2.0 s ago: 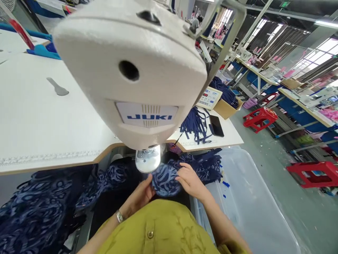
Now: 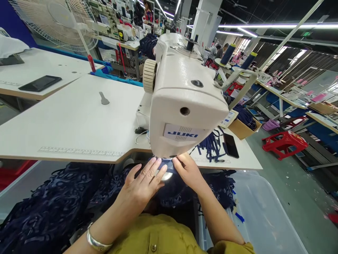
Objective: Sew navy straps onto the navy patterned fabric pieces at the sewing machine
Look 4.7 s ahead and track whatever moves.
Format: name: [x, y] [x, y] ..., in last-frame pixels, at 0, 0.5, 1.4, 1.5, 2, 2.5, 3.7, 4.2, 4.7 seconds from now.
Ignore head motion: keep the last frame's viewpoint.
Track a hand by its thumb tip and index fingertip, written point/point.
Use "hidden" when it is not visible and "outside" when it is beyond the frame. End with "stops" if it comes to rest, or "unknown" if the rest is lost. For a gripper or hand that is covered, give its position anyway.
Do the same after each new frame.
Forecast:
navy patterned fabric piece: [170, 188] [170, 188] [168, 188] [168, 189] [172, 190] [159, 181] [169, 190] [170, 182] [176, 183]
left hand: [162, 180]/[168, 167] [163, 180]/[167, 166] [162, 181]/[162, 167] [162, 180]/[163, 167] [166, 181]/[167, 166] [126, 170]/[131, 163] [156, 179]/[170, 168] [149, 180]/[166, 166] [154, 179]/[172, 167]
right hand: [174, 159]/[169, 161] [174, 158]/[171, 164] [172, 158]/[167, 160] [174, 158]/[172, 154] [178, 173]/[179, 172] [169, 163]/[170, 170] [175, 157]/[174, 157] [187, 148]/[186, 151] [204, 136]/[205, 137]

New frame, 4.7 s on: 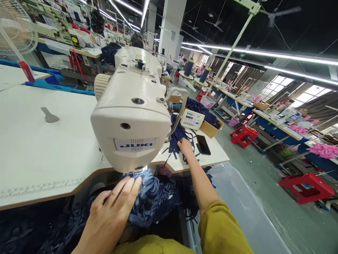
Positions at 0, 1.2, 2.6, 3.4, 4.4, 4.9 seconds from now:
navy strap: [178, 143] [162, 163] hidden hidden hidden hidden
left hand: [123, 201]/[143, 181] [127, 209]/[143, 195] [143, 193]/[144, 180] [143, 192]/[141, 179] [144, 193]/[144, 181] [145, 189]/[144, 178]
right hand: [178, 142]/[179, 143] [149, 174]/[146, 169] unknown

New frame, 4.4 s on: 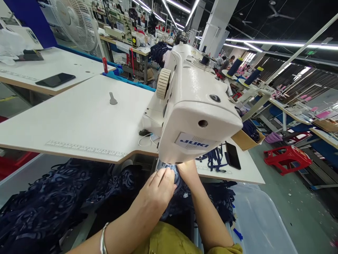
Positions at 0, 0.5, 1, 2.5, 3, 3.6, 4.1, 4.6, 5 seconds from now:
navy patterned fabric piece: [180, 193] [180, 192] [179, 193] [138, 200] [150, 199] [167, 205] [168, 203] [165, 202] [164, 201]
navy strap: hidden hidden hidden hidden hidden hidden [166, 196] [176, 195] [170, 190]
left hand: [174, 184]/[176, 173] [175, 181]/[176, 170] [174, 180]/[172, 169] [100, 186]/[103, 182] [95, 173]/[98, 169] [137, 203]/[131, 200] [161, 197]/[165, 192] [167, 195]/[167, 192] [165, 192]/[165, 191]
right hand: [175, 156]/[170, 158] [174, 153]/[168, 150] [172, 154]/[170, 147] unknown

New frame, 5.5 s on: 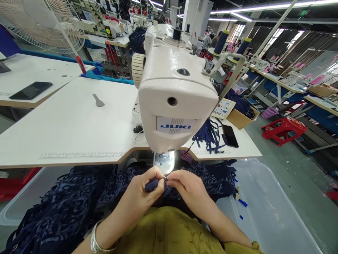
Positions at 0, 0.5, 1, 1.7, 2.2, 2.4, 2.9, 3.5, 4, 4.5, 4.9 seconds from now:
navy patterned fabric piece: [165, 189] [166, 193] [167, 195] [162, 190] [166, 196] [166, 195] [162, 187] [173, 180] stops
navy strap: [167, 181] [168, 186] [170, 186] [173, 167] [188, 186] [188, 187] [177, 165] [176, 154] [173, 155] stops
left hand: [163, 181]/[162, 187] [163, 187]/[168, 190] [162, 195]/[165, 201] [163, 179]/[158, 182] [165, 185]/[167, 185] [164, 186]/[167, 185] [165, 178]/[158, 175] [158, 179]/[171, 171] [156, 177]/[172, 170] [161, 177]/[174, 169] [160, 177]/[173, 169]
right hand: [170, 181]/[166, 181] [169, 182]/[167, 183] [174, 176]/[169, 179] [174, 184]/[168, 178] [172, 182]/[174, 186] [173, 184]/[173, 189] [168, 172]/[167, 171] [171, 159]/[172, 151] [174, 152]/[177, 155] [173, 151]/[176, 156] [171, 157]/[175, 158]

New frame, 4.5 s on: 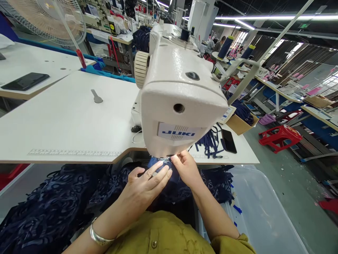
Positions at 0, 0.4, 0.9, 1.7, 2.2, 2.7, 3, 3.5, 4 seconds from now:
navy patterned fabric piece: [172, 185] [172, 184] [170, 185] [168, 194] [167, 198] [165, 188] [169, 183] [172, 185] [173, 185]
navy strap: [170, 159] [171, 159] [172, 159] [187, 175] [185, 177] [174, 159] [171, 159] hidden hidden
left hand: [157, 182]/[171, 174] [157, 182]/[171, 174] [164, 176]/[165, 162] [166, 180]/[168, 176] [165, 183]/[169, 181] [155, 190]/[168, 179] [158, 183]/[170, 174] [166, 175]/[169, 163] [166, 174]/[168, 163]
right hand: [172, 155]/[174, 160] [169, 160]/[173, 162] [169, 160]/[172, 162] [175, 177]/[175, 179] [171, 183]/[174, 181] [167, 167]/[169, 165] [172, 154]/[172, 156] [169, 149]/[164, 151] [168, 148]/[162, 146]

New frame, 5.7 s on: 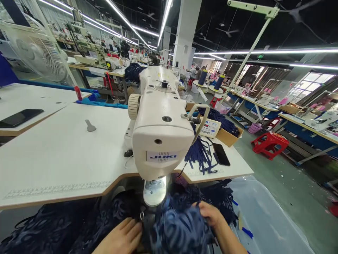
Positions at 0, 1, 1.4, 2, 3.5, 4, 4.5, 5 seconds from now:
navy patterned fabric piece: [178, 227] [169, 212] [164, 218] [165, 211] [166, 206] [166, 206] [169, 205] [167, 209]
left hand: [136, 234]/[140, 241] [161, 218]/[165, 215] [168, 233]/[164, 204] [149, 205]/[165, 194] [148, 200]/[160, 187] [146, 199]/[158, 186] [161, 203]/[161, 185] [150, 206]/[163, 190]
right hand: [189, 202]/[187, 203] [169, 194]/[165, 204] [163, 212]/[159, 215] [165, 182]/[166, 183] [166, 175]/[163, 178] [165, 175]/[163, 181] [168, 174]/[165, 176] [166, 178]/[166, 178]

